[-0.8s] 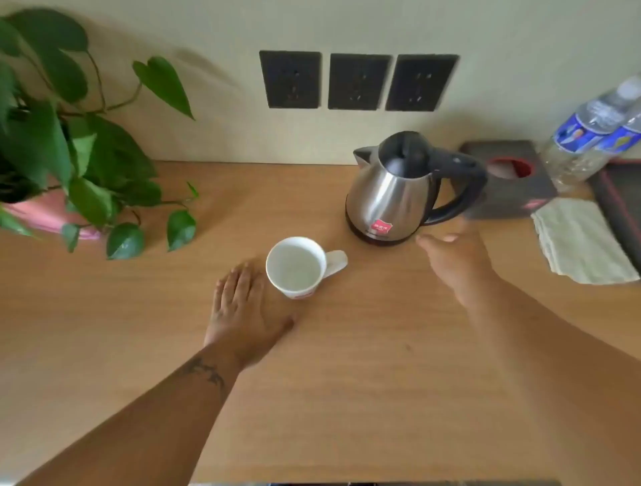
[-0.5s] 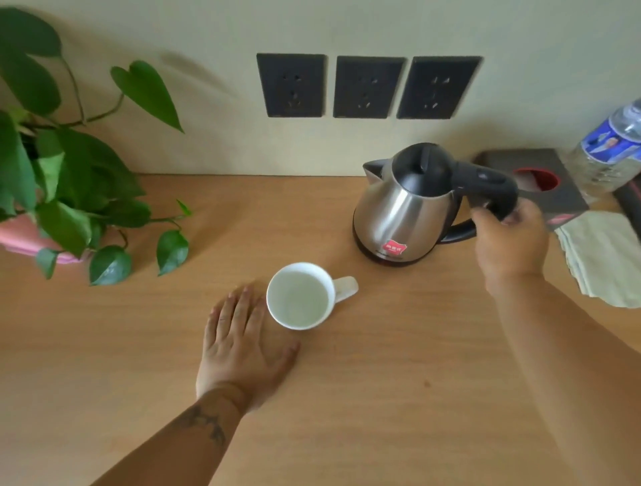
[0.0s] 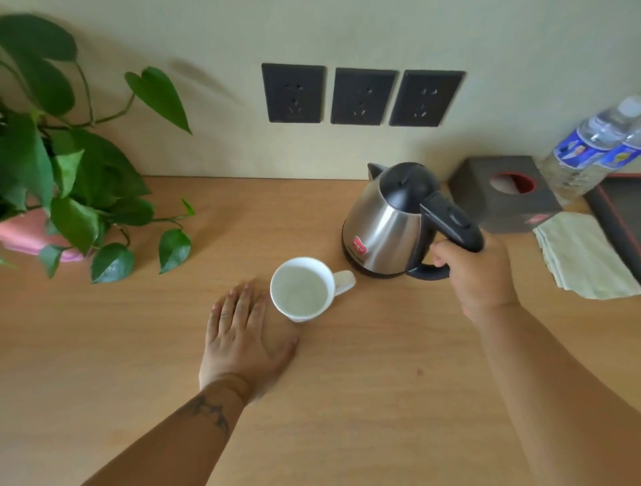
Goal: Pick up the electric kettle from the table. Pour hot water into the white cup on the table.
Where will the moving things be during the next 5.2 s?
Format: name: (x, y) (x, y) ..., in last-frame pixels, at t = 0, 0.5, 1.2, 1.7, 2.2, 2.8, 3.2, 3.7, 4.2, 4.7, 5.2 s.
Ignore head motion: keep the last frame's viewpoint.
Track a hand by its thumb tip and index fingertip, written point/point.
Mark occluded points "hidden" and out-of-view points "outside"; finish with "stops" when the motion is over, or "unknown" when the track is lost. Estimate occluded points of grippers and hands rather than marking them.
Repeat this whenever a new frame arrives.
stainless steel electric kettle: (395, 221) (402, 251) (408, 315) (393, 328) (392, 332) (404, 336) (408, 340) (409, 342) (400, 337) (403, 334) (396, 326)
right hand: (438, 250)/(442, 248) (451, 265)/(451, 257) (471, 313)/(465, 290) (454, 320)/(450, 299) (444, 316)/(430, 303) (441, 310)/(444, 311) (418, 307)/(433, 299) (404, 311)/(437, 308) (395, 306)/(429, 302) (400, 306)/(428, 296) (455, 330)/(440, 285)

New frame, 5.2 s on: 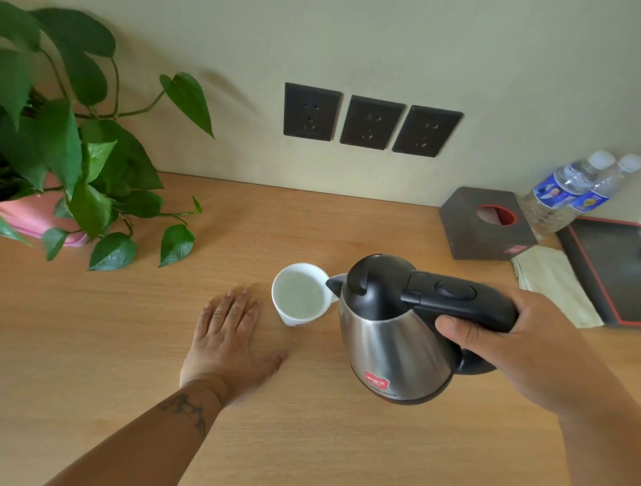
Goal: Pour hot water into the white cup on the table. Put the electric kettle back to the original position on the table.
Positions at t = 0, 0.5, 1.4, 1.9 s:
stainless steel electric kettle: (397, 329) (417, 302) (393, 230) (388, 219)
right hand: (448, 334)/(436, 296) (460, 319)/(470, 309) (421, 237)/(419, 246) (431, 234)/(447, 246)

